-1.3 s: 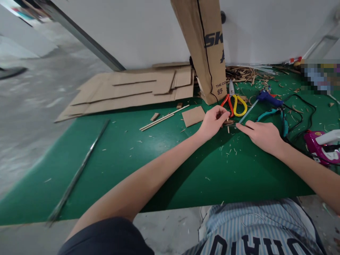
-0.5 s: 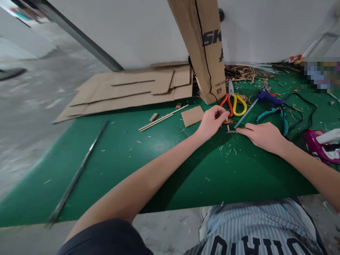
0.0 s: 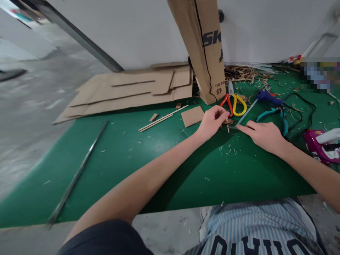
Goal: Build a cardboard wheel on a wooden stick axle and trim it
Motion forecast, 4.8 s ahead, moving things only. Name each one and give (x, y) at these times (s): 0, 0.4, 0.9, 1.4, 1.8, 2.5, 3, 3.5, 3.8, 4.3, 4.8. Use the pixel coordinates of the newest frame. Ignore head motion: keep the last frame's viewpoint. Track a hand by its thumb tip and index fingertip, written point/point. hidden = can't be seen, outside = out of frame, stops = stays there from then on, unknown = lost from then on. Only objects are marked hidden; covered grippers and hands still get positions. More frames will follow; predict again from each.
cardboard wheel on a wooden stick axle: (228, 123) (228, 121) (227, 122) (226, 122) (225, 122) (226, 122) (223, 119) (219, 119) (217, 116) (216, 115) (219, 118)
slim metal craft knife: (237, 128) (237, 128) (237, 129) (237, 129) (237, 131) (238, 128) (234, 126) (228, 128) (230, 126) (237, 123) (238, 124)
left hand: (228, 113)/(225, 116) (228, 113)/(226, 116) (227, 113)/(225, 116) (226, 114)/(224, 116) (226, 113)/(224, 116) (227, 112)/(224, 115) (225, 108)/(220, 114) (222, 109)/(217, 113) (220, 105)/(216, 110) (218, 102)/(213, 109) (221, 108)/(216, 111)
right hand: (251, 131)/(238, 126) (251, 132)/(237, 127) (251, 132)/(237, 128) (251, 132)/(238, 129) (251, 131)/(238, 129) (249, 131)/(237, 128) (245, 128)/(235, 125) (238, 130)/(229, 127) (237, 129)/(230, 124) (243, 123)/(238, 122) (239, 126)/(241, 122)

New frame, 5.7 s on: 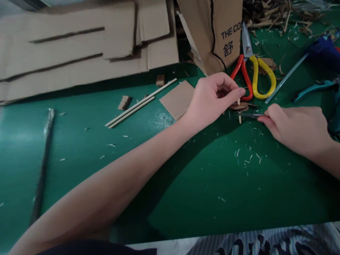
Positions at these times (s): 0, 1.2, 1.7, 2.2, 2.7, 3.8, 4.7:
slim metal craft knife: (257, 116) (254, 116) (250, 112) (252, 116) (255, 121) (255, 112) (253, 111)
right hand: (263, 119)/(268, 116) (265, 119)/(257, 112) (256, 115)/(268, 117) (257, 118)/(270, 120) (259, 121)/(273, 123) (262, 116)/(276, 119) (260, 116)/(274, 119)

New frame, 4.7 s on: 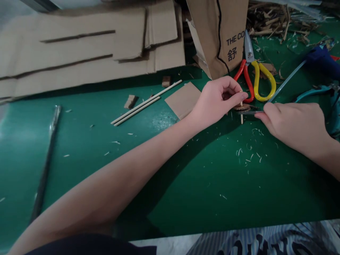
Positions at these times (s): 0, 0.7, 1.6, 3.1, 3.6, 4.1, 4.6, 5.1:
slim metal craft knife: (254, 113) (257, 122) (255, 114) (255, 114) (256, 120) (258, 124) (258, 122) (256, 115)
right hand: (260, 117)/(273, 120) (261, 121)/(275, 124) (261, 118)/(275, 121) (261, 120)/(275, 123) (261, 122)/(276, 126) (262, 123)/(277, 126) (262, 122)/(277, 124) (260, 120)/(276, 123)

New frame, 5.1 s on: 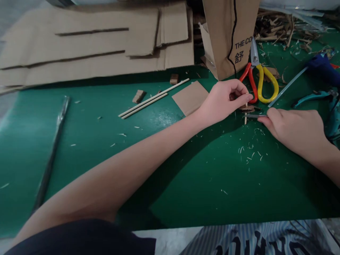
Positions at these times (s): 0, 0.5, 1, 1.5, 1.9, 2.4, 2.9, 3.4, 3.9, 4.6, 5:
slim metal craft knife: (258, 116) (257, 116) (257, 125) (259, 124) (259, 124) (260, 122) (258, 116) (256, 116) (258, 116) (257, 116) (257, 122)

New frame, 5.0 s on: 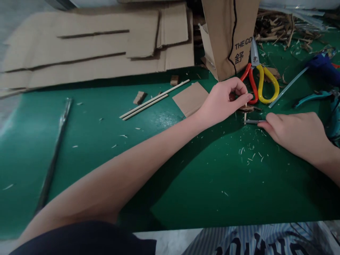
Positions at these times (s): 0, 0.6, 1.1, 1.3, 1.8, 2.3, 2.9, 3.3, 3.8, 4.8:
left hand: (251, 96)/(245, 98) (253, 96)/(242, 98) (255, 99)/(247, 101) (255, 107)/(249, 104) (253, 107)/(249, 104) (252, 99)/(251, 100) (248, 94)/(247, 102) (248, 94)/(246, 102) stops
right hand: (261, 124)/(275, 127) (260, 121)/(274, 126) (260, 124)/(272, 127) (260, 124)/(272, 127) (261, 124)/(272, 127) (260, 123)/(273, 126) (262, 124)/(276, 128) (265, 124)/(280, 128) (267, 123)/(283, 128) (261, 119)/(274, 124)

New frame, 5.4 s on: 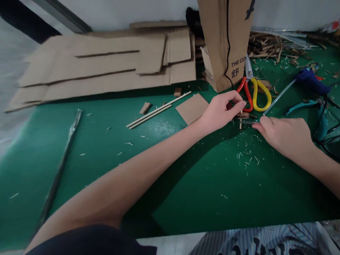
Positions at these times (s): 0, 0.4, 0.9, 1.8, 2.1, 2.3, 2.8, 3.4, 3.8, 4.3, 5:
slim metal craft knife: (253, 123) (252, 128) (252, 123) (251, 122) (254, 128) (255, 130) (251, 121) (253, 129) (252, 127) stops
right hand: (255, 127)/(268, 130) (256, 130)/(269, 133) (255, 127)/(268, 131) (255, 127)/(269, 130) (258, 132)/(271, 135) (260, 133)/(272, 136) (254, 124)/(267, 128) (257, 132)/(271, 135) (255, 129)/(268, 131) (257, 126)/(270, 129) (256, 129)/(270, 132)

